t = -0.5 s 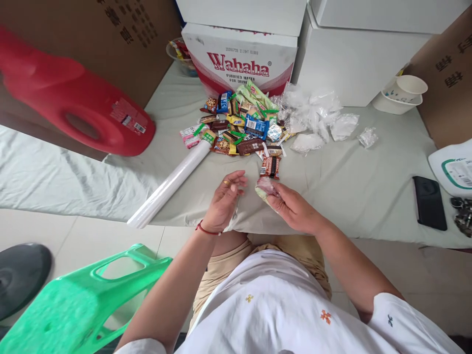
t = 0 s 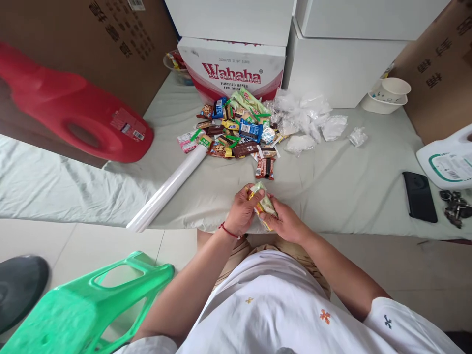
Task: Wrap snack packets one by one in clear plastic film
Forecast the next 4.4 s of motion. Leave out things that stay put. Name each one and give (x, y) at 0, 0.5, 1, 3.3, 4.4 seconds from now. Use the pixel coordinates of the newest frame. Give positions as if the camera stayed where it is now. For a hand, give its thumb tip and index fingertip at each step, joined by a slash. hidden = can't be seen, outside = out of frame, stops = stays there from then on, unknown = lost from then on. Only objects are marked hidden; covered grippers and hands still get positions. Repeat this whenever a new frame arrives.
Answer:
pink and pale green snack packet: (263, 203) (277, 208) (298, 190) hidden hidden
piece of clear plastic film: (358, 137) (358, 137) (358, 137) (299, 163) (280, 198)
left hand: (264, 189)/(259, 190) (270, 181)/(267, 180) (297, 175)/(299, 179) (268, 197)/(263, 196) (274, 189)/(272, 198)
right hand: (259, 214)/(259, 202) (277, 213)/(274, 204) (299, 204)/(293, 200) (302, 166)/(301, 168) (288, 189)/(286, 190)

